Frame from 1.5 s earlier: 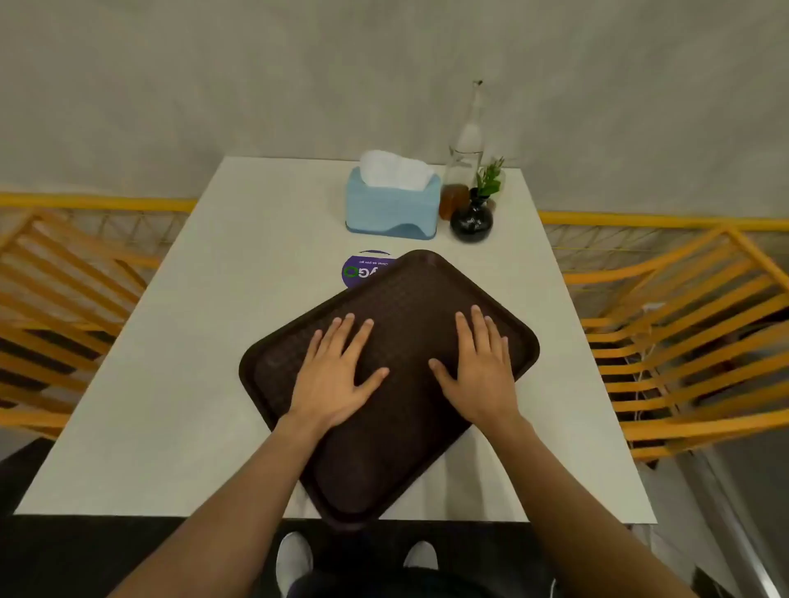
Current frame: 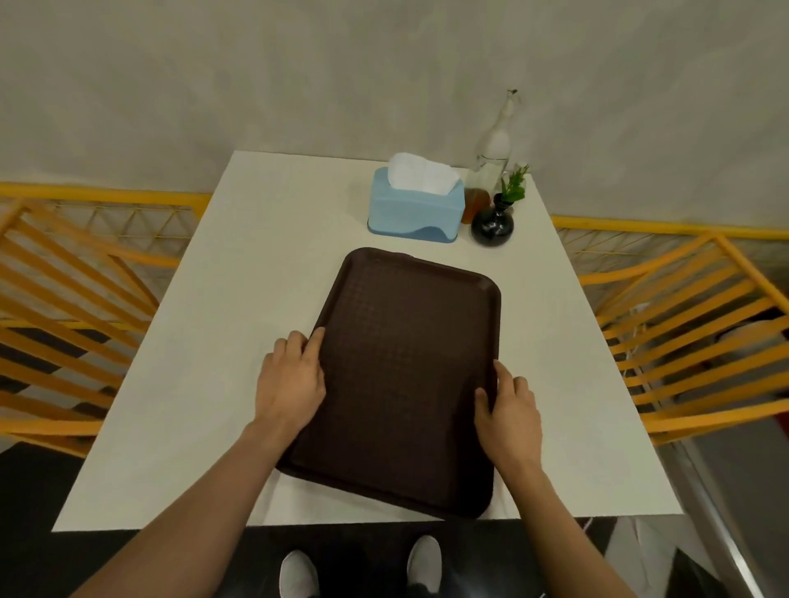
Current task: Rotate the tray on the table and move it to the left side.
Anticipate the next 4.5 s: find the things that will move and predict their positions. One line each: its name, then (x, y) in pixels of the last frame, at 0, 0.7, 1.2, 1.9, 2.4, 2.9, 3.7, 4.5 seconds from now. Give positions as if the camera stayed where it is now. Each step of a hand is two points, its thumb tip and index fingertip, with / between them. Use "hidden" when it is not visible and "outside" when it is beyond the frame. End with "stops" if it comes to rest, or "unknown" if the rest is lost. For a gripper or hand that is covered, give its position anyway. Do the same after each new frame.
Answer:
dark brown plastic tray: (401, 372) (369, 361) (330, 341) (271, 325) (261, 329) (263, 324) (261, 329) (260, 310)
left hand: (313, 367)/(314, 337) (276, 371)/(269, 337) (231, 359)/(221, 326) (166, 332)/(162, 300) (158, 334)/(152, 302) (163, 330)/(160, 297) (165, 325)/(162, 299) (342, 232)/(324, 197)
right hand: (481, 387)/(496, 363) (452, 366)/(462, 343) (406, 329)/(413, 306) (346, 322)/(358, 300) (335, 328)/(351, 302) (337, 324)/(352, 301) (335, 326)/(352, 301) (436, 240)/(452, 221)

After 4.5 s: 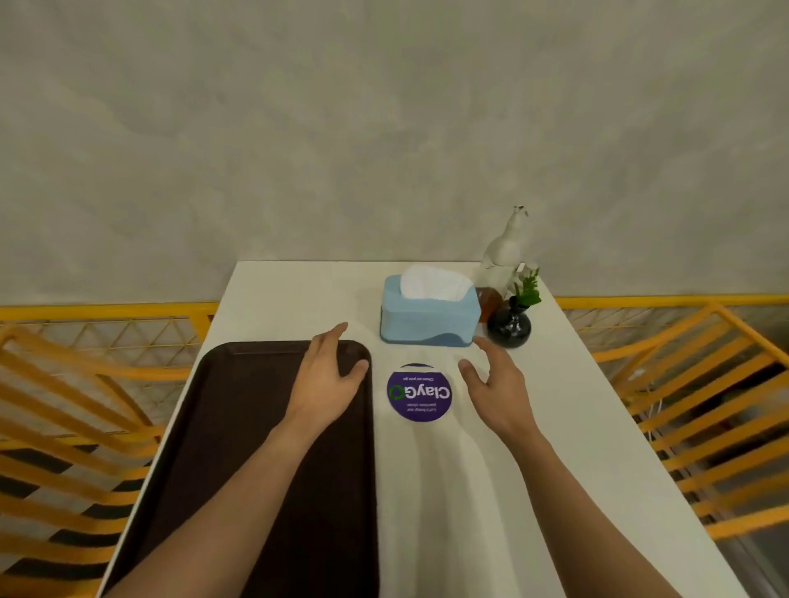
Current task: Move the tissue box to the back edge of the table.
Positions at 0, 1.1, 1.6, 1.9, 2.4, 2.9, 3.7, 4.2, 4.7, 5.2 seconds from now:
light blue tissue box: (430, 308) (430, 310) (421, 296) (379, 287) (283, 282) (260, 292) (263, 294) (270, 275) (274, 261) (274, 260)
left hand: (364, 361)/(343, 323) (419, 331)/(389, 317) (407, 318)/(380, 302) (361, 307)/(335, 292) (255, 305)/(234, 291) (227, 312)/(213, 301) (243, 323)/(222, 299) (248, 303)/(228, 284) (252, 289)/(232, 270) (252, 287)/(224, 266)
right hand: (464, 360)/(476, 336) (459, 340)/(472, 314) (454, 325)/(464, 304) (413, 314)/(425, 293) (313, 310)/(331, 287) (285, 316)/(308, 298) (277, 313)/(306, 286) (290, 300)/(308, 281) (294, 288)/(306, 277) (294, 285)/(306, 277)

